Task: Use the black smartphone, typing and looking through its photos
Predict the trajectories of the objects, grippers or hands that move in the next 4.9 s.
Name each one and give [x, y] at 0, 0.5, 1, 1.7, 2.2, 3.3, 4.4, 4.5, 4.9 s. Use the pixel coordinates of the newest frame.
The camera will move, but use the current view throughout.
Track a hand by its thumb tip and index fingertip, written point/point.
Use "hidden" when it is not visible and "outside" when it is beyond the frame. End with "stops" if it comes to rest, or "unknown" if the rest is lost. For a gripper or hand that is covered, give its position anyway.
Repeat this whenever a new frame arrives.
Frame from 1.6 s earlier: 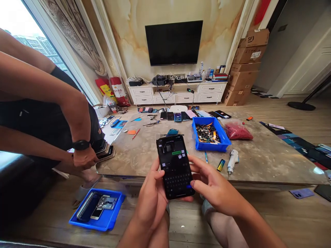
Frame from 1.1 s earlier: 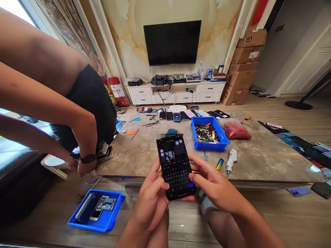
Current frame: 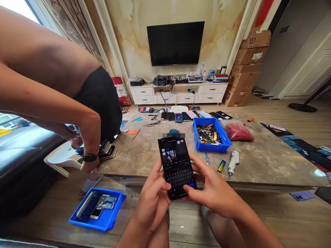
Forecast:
left hand: [172, 184]/[171, 153] [173, 185]/[171, 153] [173, 186]/[171, 153] [174, 185]/[169, 153] [175, 185]/[170, 154] [174, 185]/[170, 153] [173, 174]/[170, 151] [173, 175]/[170, 151] [175, 184]/[171, 152]
right hand: [185, 188]/[179, 156] [183, 187]/[178, 156] [183, 187]/[177, 156] [189, 173]/[177, 157] [189, 173]/[178, 156] [184, 183]/[178, 157] [189, 182]/[177, 159] [188, 181]/[177, 159] [183, 163]/[178, 163]

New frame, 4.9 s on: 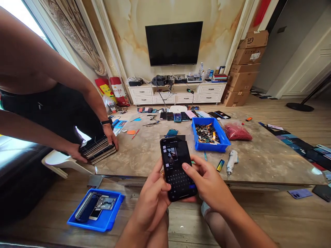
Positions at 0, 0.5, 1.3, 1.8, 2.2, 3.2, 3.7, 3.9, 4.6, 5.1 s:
left hand: [174, 184]/[170, 153] [176, 178]/[167, 151] [171, 182]/[168, 152] [172, 179]/[171, 154] [172, 182]/[171, 153] [168, 173]/[167, 152] [171, 167]/[168, 152] [170, 165]/[166, 152] [171, 168]/[174, 153] [172, 168]/[174, 154]
right hand: [182, 163]/[177, 163] [185, 175]/[176, 157] [183, 176]/[176, 157] [185, 167]/[177, 160] [186, 166]/[178, 161] [187, 188]/[176, 157] [188, 184]/[174, 157] [187, 183]/[174, 157] [186, 178]/[177, 160] [187, 178]/[177, 158]

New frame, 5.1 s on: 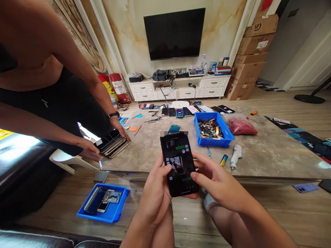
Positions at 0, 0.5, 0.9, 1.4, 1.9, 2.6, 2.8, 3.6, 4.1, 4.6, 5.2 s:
left hand: [174, 163]/[176, 149] [171, 163]/[175, 150] [171, 164]/[175, 150] [172, 164]/[176, 150] [171, 163]/[177, 150] [170, 162]/[176, 150] [170, 163]/[175, 149] [185, 173]/[176, 152] [191, 178]/[175, 152] [173, 162]/[174, 152] [172, 168]/[175, 150]
right hand: [190, 173]/[179, 154] [188, 173]/[178, 158] [189, 174]/[179, 158] [188, 170]/[179, 157] [188, 167]/[180, 161] [186, 173]/[180, 159] [186, 178]/[180, 158] [187, 170]/[180, 157] [191, 163]/[180, 155] [192, 166]/[181, 158] [193, 165]/[182, 157]

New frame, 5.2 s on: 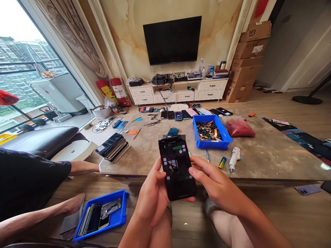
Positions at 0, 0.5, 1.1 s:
left hand: [169, 171]/[172, 153] [163, 165]/[172, 152] [162, 163]/[170, 160]
right hand: [189, 168]/[178, 160] [188, 167]/[177, 162] [213, 142]/[207, 147]

